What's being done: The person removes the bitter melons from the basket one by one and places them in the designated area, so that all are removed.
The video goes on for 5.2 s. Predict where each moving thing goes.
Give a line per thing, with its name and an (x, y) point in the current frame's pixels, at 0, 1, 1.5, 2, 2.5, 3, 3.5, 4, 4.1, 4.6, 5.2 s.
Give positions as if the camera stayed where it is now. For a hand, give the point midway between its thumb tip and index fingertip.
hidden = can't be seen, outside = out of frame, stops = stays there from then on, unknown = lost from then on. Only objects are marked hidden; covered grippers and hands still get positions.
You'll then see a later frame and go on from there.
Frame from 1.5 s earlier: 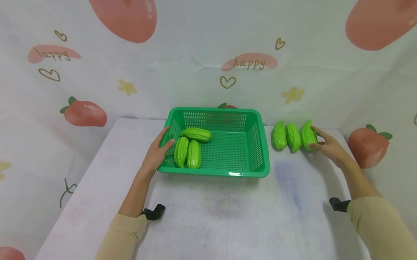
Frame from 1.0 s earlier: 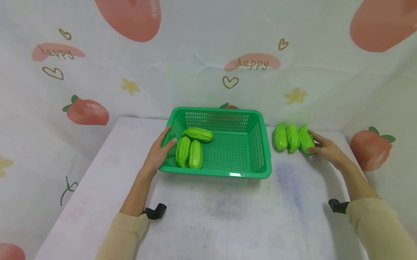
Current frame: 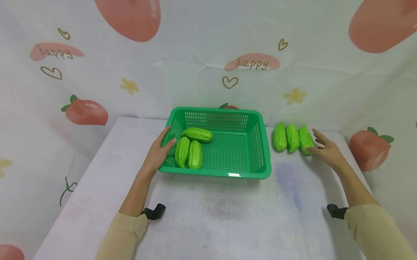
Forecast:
green bitter melon: (195, 155) (195, 155) (195, 155) (195, 155) (195, 155) (195, 155) (195, 154) (195, 154) (196, 153) (197, 149) (206, 144)
right hand: (310, 137) (283, 130) (255, 135) (228, 141) (207, 146) (196, 152) (190, 153) (190, 153) (191, 152) (192, 147) (201, 141)

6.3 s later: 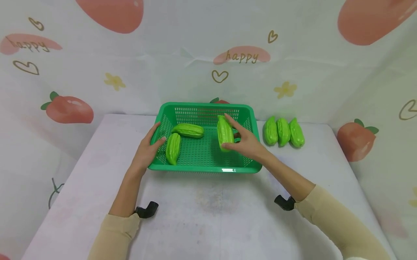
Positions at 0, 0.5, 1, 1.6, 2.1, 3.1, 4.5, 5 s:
green bitter melon: (225, 134) (244, 129) (259, 132) (272, 143) (275, 153) (274, 165) stops
right hand: (221, 130) (241, 125) (257, 128) (271, 137) (275, 148) (276, 160) (283, 149) (280, 138)

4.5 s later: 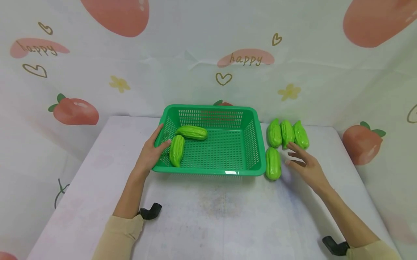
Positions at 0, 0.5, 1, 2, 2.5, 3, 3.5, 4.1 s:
right hand: (287, 151) (284, 139) (267, 130) (226, 125) (210, 124) (197, 126) (191, 133) (190, 130)

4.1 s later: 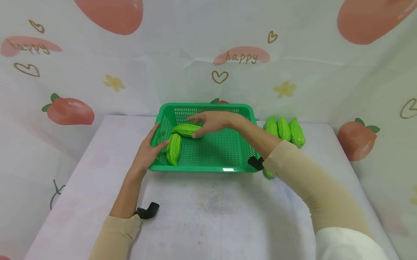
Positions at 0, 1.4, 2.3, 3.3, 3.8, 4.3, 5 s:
green bitter melon: (188, 131) (188, 131) (189, 131) (188, 122) (192, 114) (202, 111) (222, 111)
right hand: (187, 129) (187, 119) (186, 128) (185, 119) (189, 110) (199, 106) (219, 106)

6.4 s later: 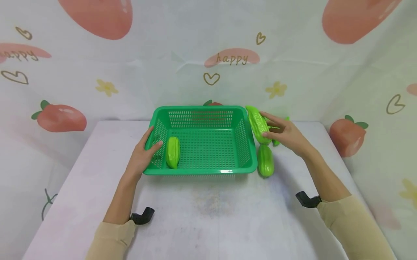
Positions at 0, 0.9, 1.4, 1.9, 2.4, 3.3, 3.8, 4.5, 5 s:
green bitter melon: (259, 125) (278, 136) (282, 146) (283, 157) (282, 162) (280, 160) (284, 160) stops
right hand: (260, 123) (281, 137) (286, 145) (288, 155) (286, 161) (285, 157) (287, 154) (280, 140) (265, 132)

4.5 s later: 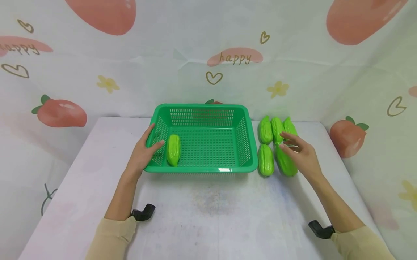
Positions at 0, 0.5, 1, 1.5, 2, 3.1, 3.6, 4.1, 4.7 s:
right hand: (281, 140) (266, 132) (249, 127) (230, 125) (208, 126) (181, 131) (171, 135) (167, 138) (166, 142)

